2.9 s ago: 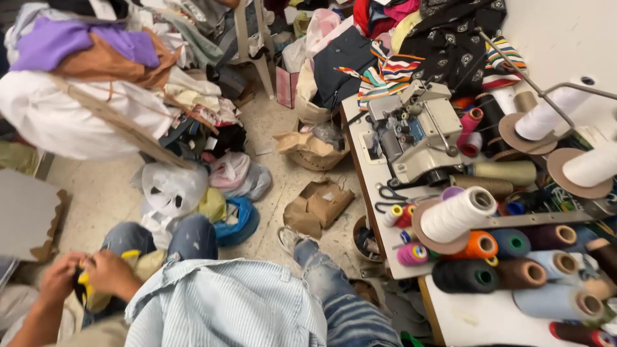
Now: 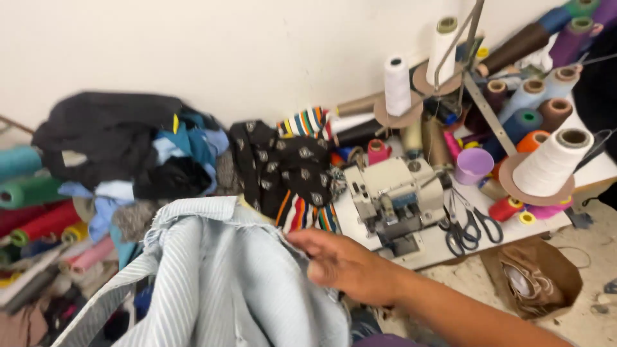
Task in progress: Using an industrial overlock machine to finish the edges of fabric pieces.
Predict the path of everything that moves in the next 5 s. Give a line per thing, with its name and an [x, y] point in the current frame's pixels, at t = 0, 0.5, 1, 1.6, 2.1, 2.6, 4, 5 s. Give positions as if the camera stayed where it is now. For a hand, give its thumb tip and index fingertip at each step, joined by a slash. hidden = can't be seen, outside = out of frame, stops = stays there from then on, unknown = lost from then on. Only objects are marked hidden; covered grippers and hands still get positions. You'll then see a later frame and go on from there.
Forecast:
light blue striped garment: [217, 284] [278, 244] [269, 235] [225, 245] [224, 203] [278, 257] [282, 253] [277, 251]
right hand: [309, 268]/[280, 242] [284, 280]/[277, 277] [262, 284]/[254, 270] [280, 296]/[278, 289] [178, 236]/[203, 246] [348, 278]/[349, 276] [302, 261]/[304, 261] [314, 255]/[309, 252]

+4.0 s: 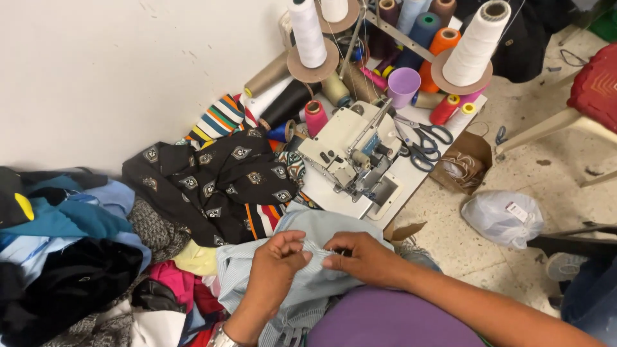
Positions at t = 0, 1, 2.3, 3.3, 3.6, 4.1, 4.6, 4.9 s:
light blue striped garment: [294, 270] [295, 272] [308, 262] [318, 252] [319, 250] [312, 252] [313, 256] [344, 253]
left hand: [310, 256]/[306, 238] [327, 253]/[333, 241] [308, 251]/[312, 243] [342, 211]/[339, 216] [334, 210]/[333, 217] [344, 201]/[343, 205] [354, 206]/[344, 214] [350, 206]/[341, 212]
right hand: [323, 263]/[323, 261] [340, 247]/[334, 247] [338, 262]/[334, 253] [367, 176]/[370, 184] [389, 187]/[382, 192] [360, 218]/[359, 215] [370, 216]/[373, 220] [370, 220]/[364, 218]

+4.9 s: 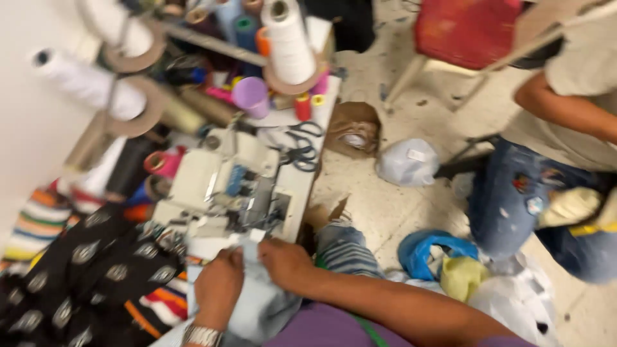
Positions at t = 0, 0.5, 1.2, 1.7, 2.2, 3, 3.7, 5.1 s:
light blue striped garment: [251, 304] [253, 304] [255, 301] [253, 297] [255, 293] [218, 328] [204, 343] [201, 332]
left hand: [238, 251]/[235, 259] [241, 247]/[236, 260] [240, 248]/[233, 262] [240, 247]/[233, 260] [240, 246]/[234, 259] [245, 250]/[246, 253] [259, 260]/[258, 251] [259, 247]/[244, 237]
right hand: [265, 256]/[260, 254] [265, 259]/[256, 251] [269, 268]/[252, 263] [269, 268]/[252, 263] [266, 266]/[251, 262] [277, 251]/[264, 240] [262, 245]/[245, 233] [256, 235]/[250, 232]

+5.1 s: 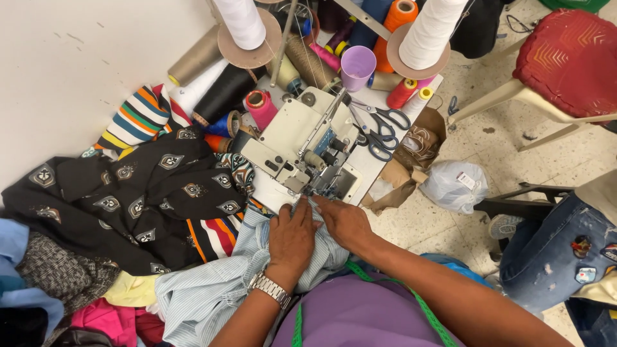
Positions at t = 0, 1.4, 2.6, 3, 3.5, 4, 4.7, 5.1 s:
left hand: [319, 221]/[307, 207] [315, 226]/[317, 208] [310, 228]/[317, 209] [310, 230]/[315, 207] [313, 225]/[314, 209] [327, 227]/[317, 211] [321, 224]/[314, 205] [309, 219]/[304, 200]
right hand: [321, 209]/[314, 204] [335, 217]/[332, 223] [318, 200]/[328, 221] [315, 197]/[332, 219] [317, 202]/[330, 220] [334, 219]/[336, 229] [328, 214]/[329, 218] [325, 210]/[330, 218]

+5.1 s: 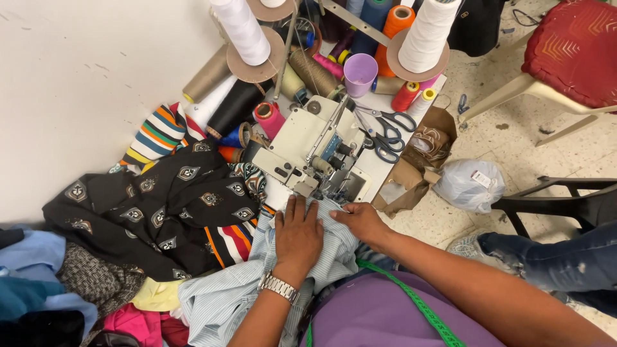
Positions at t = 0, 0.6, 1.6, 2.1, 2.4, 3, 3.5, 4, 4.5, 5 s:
light blue striped garment: [262, 275] [264, 272] [271, 272] [270, 268] [266, 262] [264, 259] [264, 257] [273, 256] [283, 257] [271, 259]
left hand: [320, 220]/[315, 202] [304, 218]/[305, 202] [336, 230]/[330, 215] [330, 224]/[324, 208] [326, 220]/[319, 204] [314, 212]/[305, 198] [310, 220]/[309, 209] [308, 285]/[292, 243] [204, 258]/[208, 234] [338, 230]/[332, 212]
right hand: [335, 211]/[341, 219] [333, 214]/[339, 221] [350, 224]/[350, 229] [344, 217]/[346, 224] [338, 212]/[343, 220] [332, 211]/[339, 219] [333, 219]/[341, 221] [344, 222]/[347, 227] [346, 217]/[350, 226] [347, 225]/[352, 231]

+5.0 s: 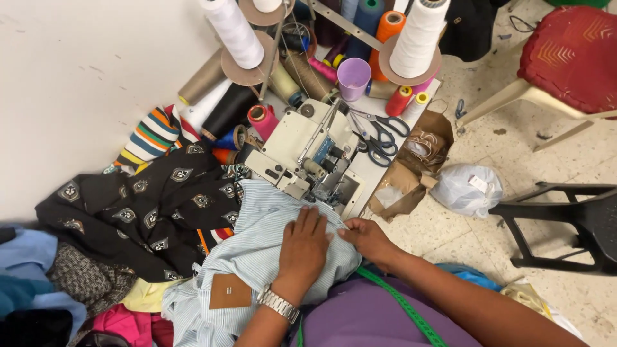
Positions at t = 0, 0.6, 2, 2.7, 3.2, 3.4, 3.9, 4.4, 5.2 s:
light blue striped garment: [260, 262] [260, 260] [254, 258] [251, 254] [251, 250] [251, 248] [253, 247] [247, 252] [243, 269]
left hand: [328, 235]/[322, 217] [329, 235]/[323, 218] [311, 221]/[309, 205] [304, 215]/[300, 201] [299, 210]/[292, 203] [296, 209]/[288, 205] [288, 205]/[280, 205] [278, 206]/[271, 203] [260, 231]/[263, 230]
right hand: [338, 230]/[343, 235] [340, 228]/[350, 237] [331, 214]/[332, 225] [328, 212]/[331, 227] [326, 207]/[329, 224] [323, 204]/[328, 221] [320, 209]/[321, 220] [304, 223]/[309, 228] [302, 239]/[290, 224]

